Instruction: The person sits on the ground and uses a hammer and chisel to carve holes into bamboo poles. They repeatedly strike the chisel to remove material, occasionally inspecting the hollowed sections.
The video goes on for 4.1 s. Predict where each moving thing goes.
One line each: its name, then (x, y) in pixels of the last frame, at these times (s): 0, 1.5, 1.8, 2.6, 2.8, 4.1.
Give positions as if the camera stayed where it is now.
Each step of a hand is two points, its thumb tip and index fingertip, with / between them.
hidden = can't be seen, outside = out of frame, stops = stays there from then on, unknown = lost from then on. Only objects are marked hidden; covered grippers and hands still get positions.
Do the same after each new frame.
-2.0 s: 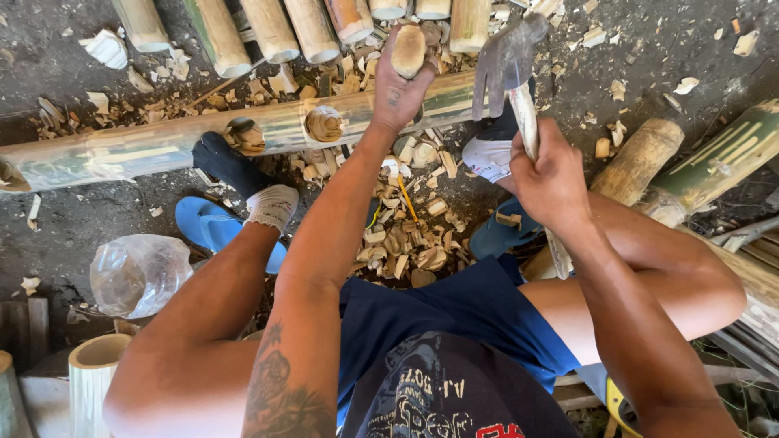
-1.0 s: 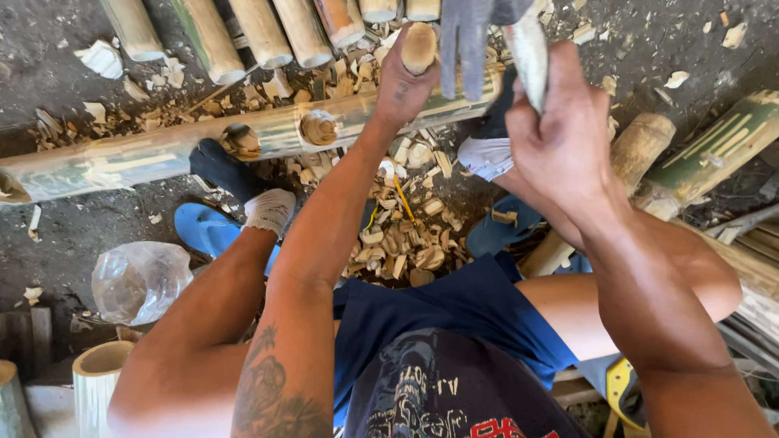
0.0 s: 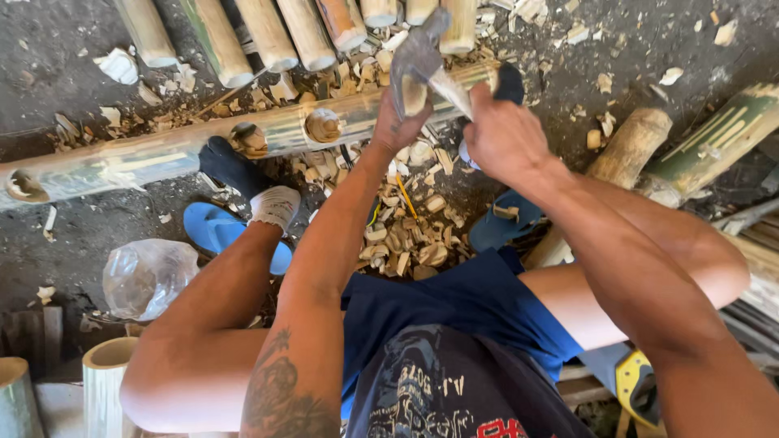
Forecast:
claw hammer with wooden handle: (444, 85) (482, 126) (489, 109) (451, 105) (498, 122) (485, 122)
chisel with round wooden handle: (411, 100) (386, 109) (380, 77) (408, 111) (407, 107) (387, 63)
left hand: (432, 101)/(424, 83) (420, 96)/(391, 82) (421, 78)/(403, 51) (442, 111)/(437, 77) (442, 118)/(434, 83) (402, 49)/(378, 22)
right hand: (470, 123)/(479, 99) (484, 159)/(483, 151) (484, 148)/(487, 144) (477, 146)/(487, 127) (496, 148)/(512, 125) (481, 155)/(483, 146)

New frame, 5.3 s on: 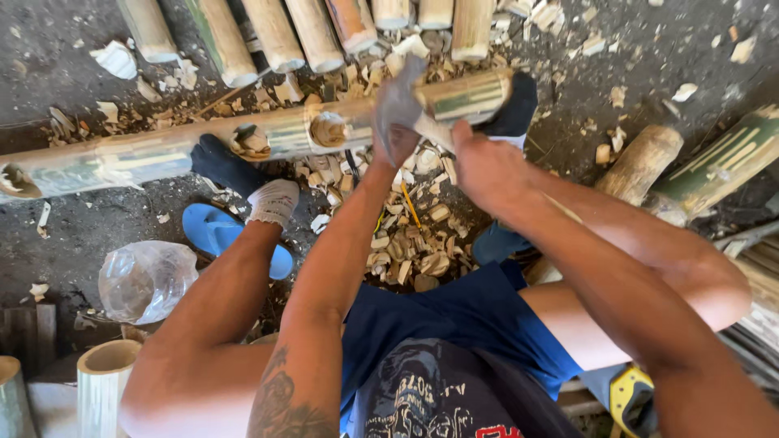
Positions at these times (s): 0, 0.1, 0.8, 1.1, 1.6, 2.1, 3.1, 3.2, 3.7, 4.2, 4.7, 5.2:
claw hammer with wooden handle: (430, 128) (443, 141) (485, 132) (452, 171) (469, 118) (410, 103) (439, 133) (456, 130) (465, 153) (494, 98) (438, 118) (437, 141)
chisel with round wooden handle: (397, 136) (397, 127) (404, 133) (403, 137) (382, 91) (365, 101) (372, 88) (388, 96) (368, 97) (395, 89) (395, 120) (397, 121)
left hand: (425, 104)/(419, 92) (410, 98)/(415, 89) (431, 132)/(424, 117) (427, 135)/(415, 112) (412, 80)/(380, 58) (405, 101)/(376, 78) (376, 77)/(380, 74) (410, 93)/(393, 80) (382, 73)/(365, 70) (419, 81)/(396, 63) (423, 118)/(407, 88) (427, 109)/(416, 84)
right hand: (458, 154)/(464, 126) (465, 159)/(472, 136) (491, 169)/(502, 152) (458, 196)/(467, 174) (469, 142)/(475, 121) (440, 134)/(439, 101) (453, 166)/(460, 150) (467, 165)/(474, 149) (472, 182)/(478, 165) (493, 134)/(503, 117) (458, 146)/(468, 116) (452, 165)/(457, 133)

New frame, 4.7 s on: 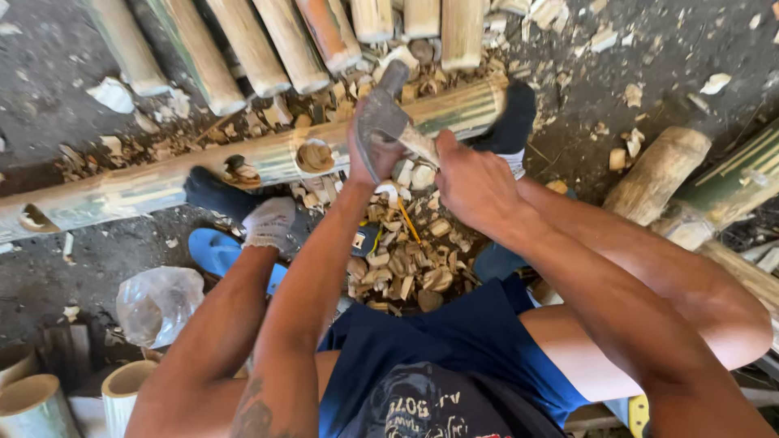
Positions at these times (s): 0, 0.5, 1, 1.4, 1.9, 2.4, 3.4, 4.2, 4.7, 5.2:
claw hammer with wooden handle: (415, 141) (420, 160) (431, 180) (450, 204) (489, 214) (481, 225) (443, 193) (465, 224) (441, 248) (407, 194)
chisel with round wooden handle: (380, 137) (383, 137) (383, 147) (403, 164) (413, 160) (414, 175) (393, 164) (415, 174) (385, 177) (369, 160)
left hand: (409, 134)/(391, 103) (414, 123)/(399, 99) (390, 136)/(404, 127) (428, 182)/(416, 162) (435, 190)/(442, 155) (424, 209)/(443, 174) (412, 188)/(413, 148) (421, 209)/(447, 180) (388, 201)/(404, 178) (392, 184)/(392, 147)
right hand: (438, 169)/(446, 138) (438, 184)/(441, 152) (448, 200)/(454, 179) (454, 217)/(458, 194) (470, 213)/(477, 201) (467, 234)/(470, 216) (448, 209)/(457, 206) (455, 234)/(456, 217) (431, 253)/(439, 237) (401, 211)/(423, 209)

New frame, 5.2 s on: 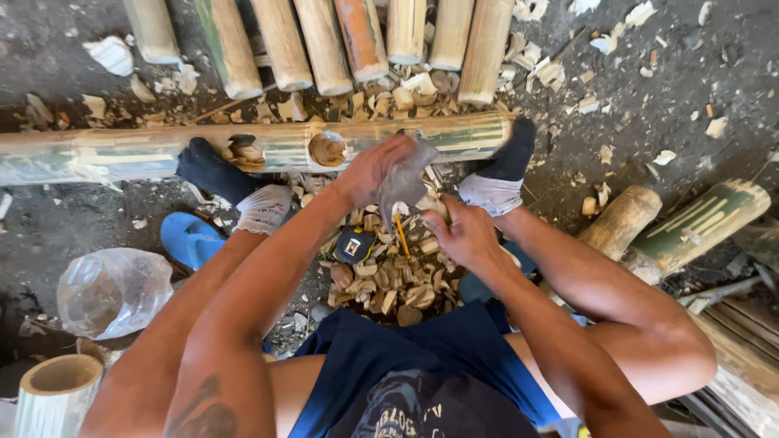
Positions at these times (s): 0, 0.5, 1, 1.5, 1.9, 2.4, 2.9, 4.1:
claw hammer with wooden handle: (431, 204) (455, 203) (513, 210) (480, 259) (466, 282) (473, 234) (465, 246) (463, 232)
chisel with round wooden handle: (398, 164) (415, 161) (417, 110) (425, 198) (429, 197) (433, 183) (429, 185) (418, 175)
left hand: (414, 192)/(424, 157) (441, 189)/(431, 154) (442, 113)/(425, 66) (413, 212)/(445, 210) (419, 216)/(444, 209) (419, 212)/(447, 201) (416, 198)/(445, 176) (416, 181)/(435, 178)
right hand: (423, 219)/(443, 221) (451, 208)/(456, 208) (506, 221)/(500, 222) (472, 267)/(487, 261) (460, 296)/(487, 278) (461, 259)/(494, 247) (463, 259)/(488, 252) (455, 246)/(488, 237)

